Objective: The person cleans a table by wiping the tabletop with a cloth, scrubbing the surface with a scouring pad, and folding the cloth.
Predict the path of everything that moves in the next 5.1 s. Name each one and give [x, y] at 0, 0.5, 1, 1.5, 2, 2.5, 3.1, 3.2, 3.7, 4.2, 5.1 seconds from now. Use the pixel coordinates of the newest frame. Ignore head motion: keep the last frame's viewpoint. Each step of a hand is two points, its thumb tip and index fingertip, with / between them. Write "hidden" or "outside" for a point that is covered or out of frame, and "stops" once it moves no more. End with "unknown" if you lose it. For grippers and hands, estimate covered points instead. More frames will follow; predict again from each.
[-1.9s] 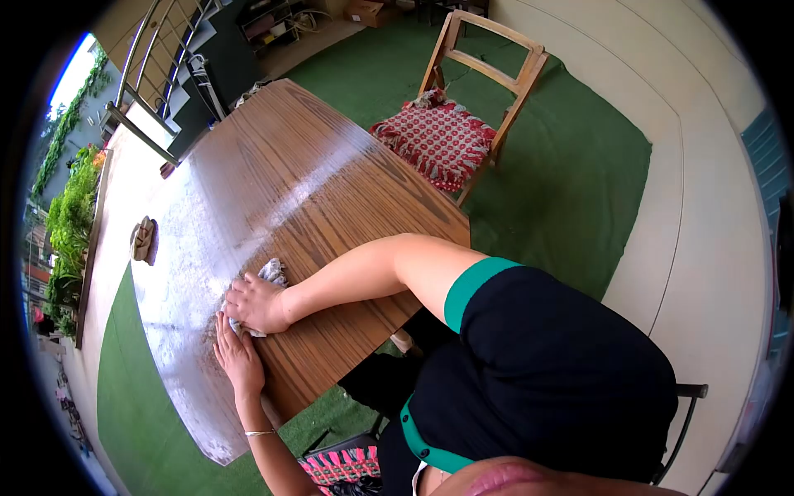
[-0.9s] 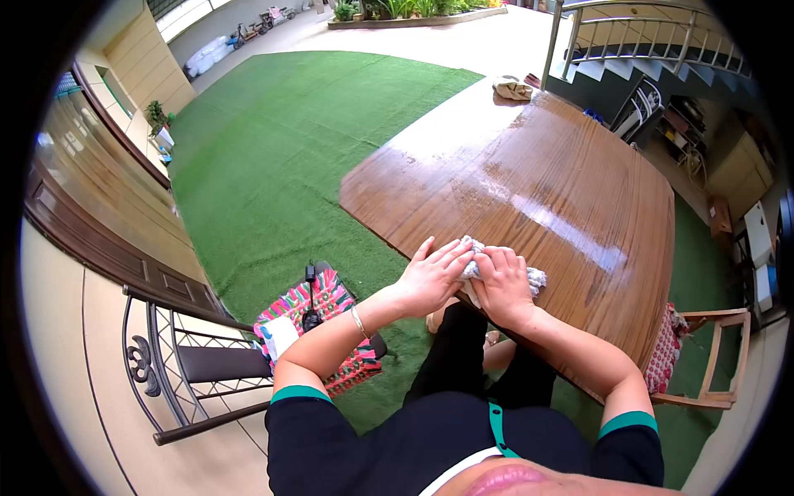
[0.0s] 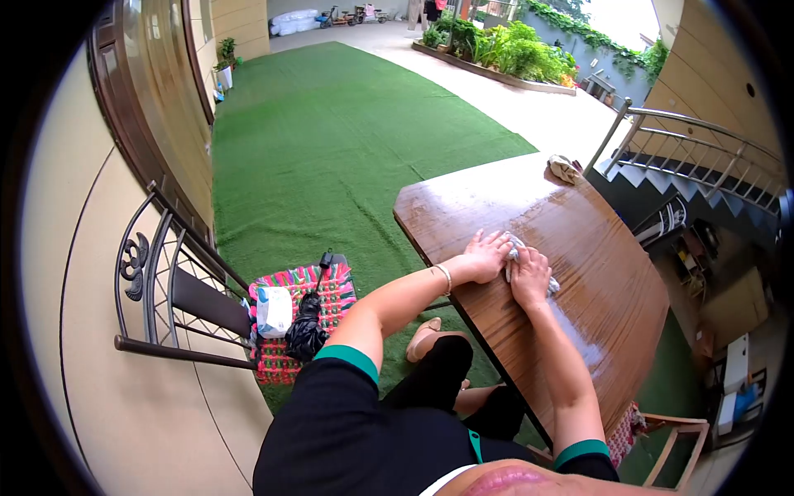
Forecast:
white cloth with blue patches: [528, 264] [505, 311] [490, 243] [486, 272] [454, 239] [443, 220] [522, 319] [539, 341] [567, 396] [590, 343] [567, 381]
left hand: [499, 260]/[513, 241] [466, 317]/[484, 292] [462, 231]/[468, 214] [456, 273]/[465, 250] [423, 231]/[427, 216] [417, 212]/[418, 200] [500, 318]/[506, 296] [517, 339]/[527, 315] [542, 396]/[565, 368] [572, 341]/[581, 315] [544, 382]/[565, 355]
right hand: [512, 262]/[516, 249] [484, 317]/[490, 299] [472, 233]/[474, 221] [472, 276]/[473, 259] [429, 240]/[436, 225] [422, 222]/[428, 212] [502, 326]/[507, 311] [523, 345]/[529, 329] [548, 400]/[562, 382] [576, 343]/[584, 327] [550, 387]/[561, 368]

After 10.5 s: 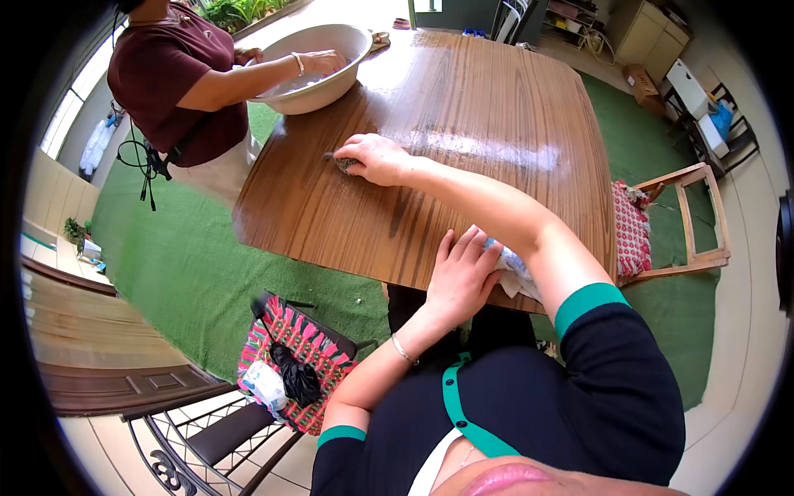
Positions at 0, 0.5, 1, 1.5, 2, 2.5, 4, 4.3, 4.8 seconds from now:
white cloth with blue patches: [512, 270] [481, 252] [477, 248] [437, 223] [436, 224] [429, 218] [427, 225] stops
gray steel scouring pad: [346, 162] [487, 94] [375, 107] [443, 75] [458, 66] [369, 69] [467, 87] [388, 105] [388, 106]
left hand: [495, 274]/[499, 245] [444, 256]/[450, 232] [437, 248]/[443, 226] [396, 230]/[400, 206] [395, 231]/[399, 206] [409, 234]/[402, 203] [412, 233]/[397, 209] stops
right hand: [350, 172]/[338, 157] [491, 101]/[488, 91] [380, 114]/[373, 109] [443, 77]/[438, 71] [461, 70]/[458, 66] [375, 72]/[367, 70] [470, 93]/[469, 87] [395, 116]/[391, 111] [397, 119]/[396, 111]

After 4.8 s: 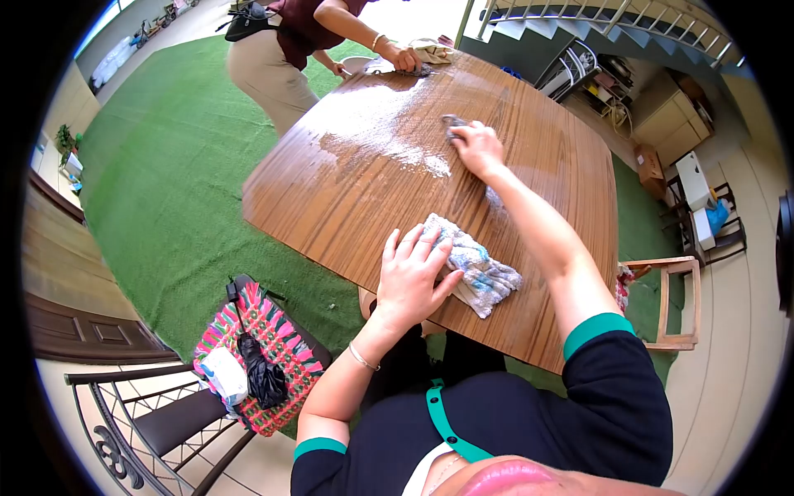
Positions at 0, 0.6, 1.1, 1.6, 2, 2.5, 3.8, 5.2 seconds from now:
white cloth with blue patches: [471, 265] [464, 260] [458, 258] [459, 259] [465, 296] [473, 268] [466, 270] [447, 269]
gray steel scouring pad: [455, 129] [378, 91] [337, 93] [350, 91] [254, 182] [564, 179] [527, 194] [571, 206]
left hand: [458, 272]/[447, 240] [466, 281]/[452, 240] [459, 277]/[450, 240] [457, 278]/[448, 242] [454, 278]/[448, 247] [460, 277]/[452, 241] [457, 270]/[452, 252] [323, 343]/[319, 338]
right hand: [454, 144]/[454, 136] [380, 97]/[376, 91] [335, 95]/[332, 87] [348, 102]/[345, 96] [265, 195]/[257, 189] [562, 188]/[563, 179] [526, 205]/[523, 197] [566, 212]/[573, 195]

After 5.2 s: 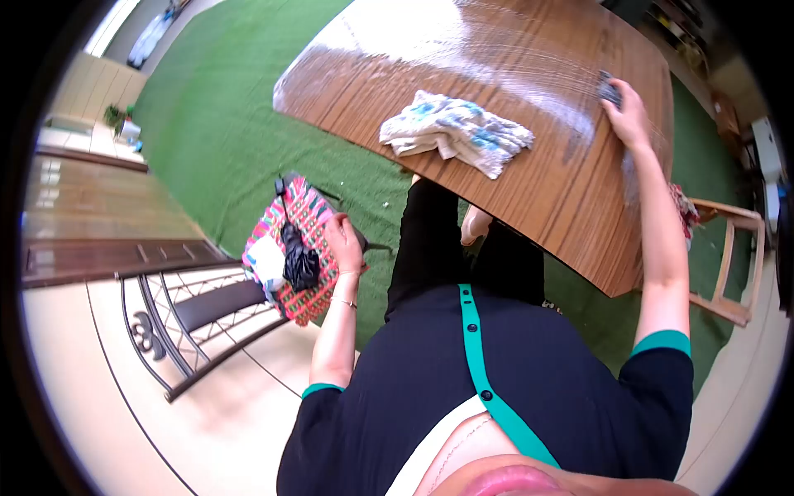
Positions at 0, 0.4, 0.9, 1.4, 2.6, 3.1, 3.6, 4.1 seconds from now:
white cloth with blue patches: [457, 133] [457, 133] [457, 133] [457, 133] [474, 136] stops
gray steel scouring pad: [609, 92] [644, 113] [643, 116] [640, 118] [589, 158] [601, 76] [672, 110] [644, 207]
left hand: [348, 220]/[346, 216] [414, 304]/[424, 316] [410, 260]/[416, 273] [416, 258]/[418, 270] [462, 145]/[468, 108] stops
right hand: [604, 97]/[611, 80] [636, 116]/[642, 101] [639, 124]/[645, 106] [636, 129]/[643, 105] [589, 170]/[588, 138] [598, 81]/[599, 63] [668, 114]/[672, 99] [641, 227]/[648, 197]

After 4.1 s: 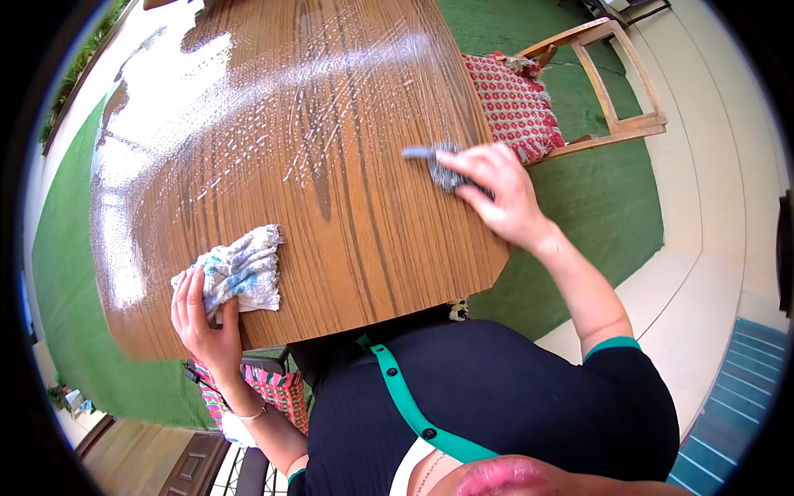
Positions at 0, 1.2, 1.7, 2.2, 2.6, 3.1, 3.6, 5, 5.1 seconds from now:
white cloth with blue patches: [236, 273] [234, 269] [236, 269] [236, 269] [238, 271] [236, 269] [237, 273] [236, 299] [234, 301]
gray steel scouring pad: [449, 170] [429, 72] [453, 123] [471, 203] [440, 42] [490, 244] [365, 17] outside [292, 24]
left hand: [227, 298]/[198, 267] [226, 296]/[199, 270] [226, 295]/[199, 270] [224, 298]/[197, 274] [222, 296]/[196, 273] [223, 297]/[196, 272] [223, 299]/[194, 273] [223, 320]/[190, 305] [223, 321]/[191, 306]
right hand: [465, 189]/[444, 158] [428, 78]/[426, 59] [454, 135]/[449, 109] [469, 218]/[464, 186] [433, 46]/[433, 32] [484, 260]/[481, 228] [354, 23]/[359, 8] [361, 5]/outside [287, 31]/[288, 16]

